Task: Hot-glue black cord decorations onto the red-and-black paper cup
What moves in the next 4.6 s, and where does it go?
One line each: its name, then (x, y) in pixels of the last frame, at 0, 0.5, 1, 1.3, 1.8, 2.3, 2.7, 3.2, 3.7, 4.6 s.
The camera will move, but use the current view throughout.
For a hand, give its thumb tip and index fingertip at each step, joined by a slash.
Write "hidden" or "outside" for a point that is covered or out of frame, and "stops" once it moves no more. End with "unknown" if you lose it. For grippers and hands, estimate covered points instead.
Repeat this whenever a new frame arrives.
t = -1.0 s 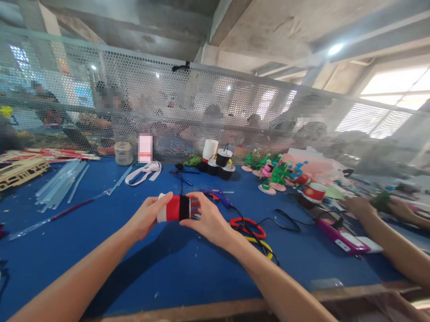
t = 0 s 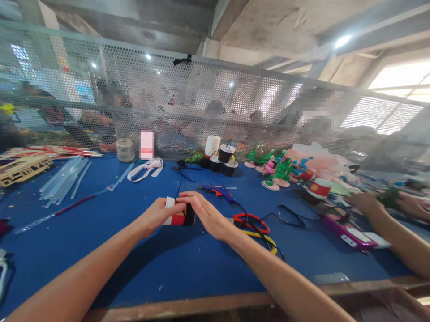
blue hot glue gun: (222, 193) (217, 189) (225, 171) (215, 188) (205, 205) (205, 208) (205, 212) (207, 208) (209, 209) (211, 204)
left hand: (189, 205)/(185, 212) (186, 207)/(176, 216) (183, 205)/(176, 212) (181, 199)/(174, 208) (179, 197)/(177, 207) (178, 198)/(173, 205) (179, 198)/(174, 207) (181, 200)/(174, 210) (182, 202)/(175, 213) (183, 205)/(174, 215)
right hand: (191, 199)/(175, 203) (224, 189)/(222, 188) (221, 180)/(222, 183) (212, 198)/(214, 198) (205, 214)/(209, 220) (206, 218)/(213, 225) (208, 220)/(214, 229) (210, 216)/(213, 222) (210, 218)/(216, 225) (210, 214)/(224, 225)

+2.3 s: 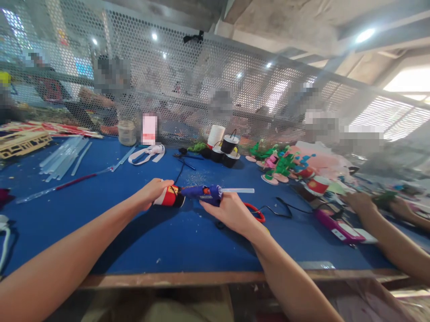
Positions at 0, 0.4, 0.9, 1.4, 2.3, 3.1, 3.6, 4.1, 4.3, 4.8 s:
blue hot glue gun: (204, 192) (203, 196) (206, 191) (208, 193) (211, 188) (211, 190) (209, 194) (206, 197) (210, 192) (212, 186)
left hand: (177, 182)/(171, 189) (178, 182)/(172, 190) (180, 183)/(173, 193) (181, 185)/(173, 195) (182, 188)/(172, 197) (180, 186)/(172, 195) (180, 184)/(175, 194) (180, 183)/(174, 193) (181, 186)/(172, 195) (183, 189)/(174, 199)
right hand: (204, 202)/(210, 209) (205, 204)/(211, 212) (207, 200)/(210, 206) (208, 201)/(213, 209) (207, 198)/(220, 209) (210, 199)/(214, 205) (208, 203)/(220, 212) (207, 206)/(215, 215) (210, 199)/(214, 207) (206, 196)/(218, 208)

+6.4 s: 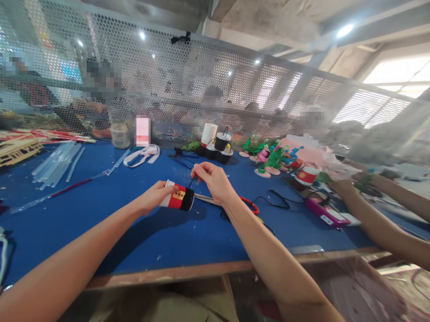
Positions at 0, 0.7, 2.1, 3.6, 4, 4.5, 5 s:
black decorative cord: (191, 182) (193, 185) (184, 174) (175, 170) stops
left hand: (181, 188)/(180, 193) (186, 196)/(183, 202) (182, 191)/(183, 194) (184, 185)/(177, 192) (180, 184)/(173, 192) (178, 182)/(171, 190) (177, 178)/(172, 187)
right hand: (193, 165)/(194, 173) (192, 172)/(193, 180) (181, 181)/(191, 190) (181, 185)/(173, 182) (196, 167)/(190, 172) (216, 187)/(217, 187) (218, 185)/(219, 187)

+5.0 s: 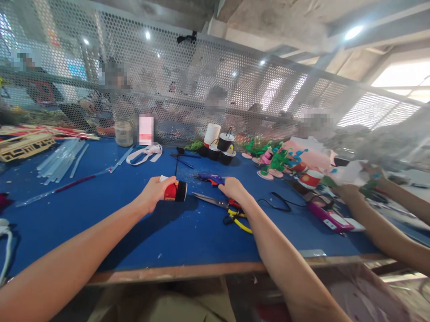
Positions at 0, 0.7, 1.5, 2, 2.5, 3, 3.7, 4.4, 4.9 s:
blue hot glue gun: (214, 181) (210, 173) (200, 188) (200, 187) (203, 186) (206, 182) (205, 180) (205, 183) (201, 189)
right hand: (219, 185)/(220, 187) (208, 184)/(209, 181) (203, 197)/(208, 203) (203, 196)/(209, 205) (203, 195)/(210, 201) (205, 192)/(208, 196) (205, 191)/(211, 197) (205, 194)/(212, 201) (203, 200)/(209, 206)

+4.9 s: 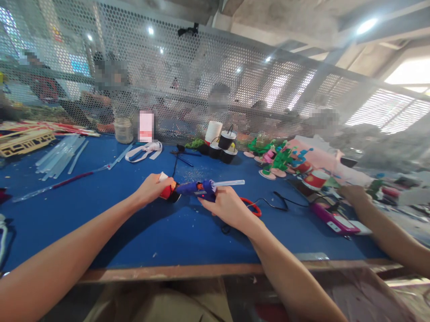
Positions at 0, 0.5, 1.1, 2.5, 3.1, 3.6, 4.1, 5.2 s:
red-and-black paper cup: (169, 189) (169, 189) (170, 189) (171, 187) (176, 191) (176, 190) (176, 192) (181, 191)
blue hot glue gun: (198, 188) (199, 188) (201, 185) (214, 171) (221, 181) stops
black decorative cord: (175, 167) (174, 168) (175, 168) (173, 166) (176, 167) (189, 178) (191, 178) (189, 168)
left hand: (174, 180)/(171, 189) (174, 181)/(171, 189) (175, 181)/(170, 190) (175, 180)/(163, 188) (180, 186)/(172, 196) (182, 184)/(179, 188) (182, 185)/(176, 191) (186, 187)/(183, 192)
right hand: (201, 199)/(206, 206) (202, 198)/(207, 205) (201, 196)/(208, 202) (214, 173)/(218, 183) (174, 170)/(173, 179) (190, 171)/(192, 172) (192, 169)/(193, 171) (188, 175)/(190, 177)

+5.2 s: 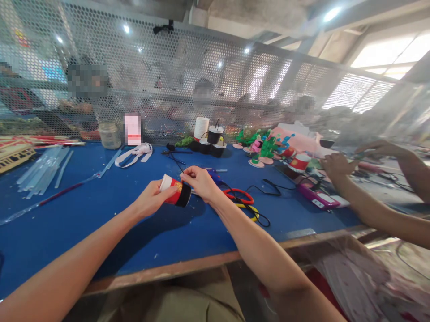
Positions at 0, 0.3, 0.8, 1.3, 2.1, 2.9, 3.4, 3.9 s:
red-and-black paper cup: (175, 191) (175, 191) (164, 181) stops
black decorative cord: (180, 168) (179, 169) (170, 166) (170, 166) (172, 173) stops
left hand: (179, 188)/(177, 193) (179, 189)/(177, 192) (161, 173)/(168, 170) (165, 175)/(171, 173) (160, 173)/(166, 172) stops
right hand: (181, 175)/(183, 176) (179, 177)/(181, 178) (177, 179)/(176, 178) (176, 184)/(179, 182) (180, 177)/(179, 176) (181, 182)/(180, 181) stops

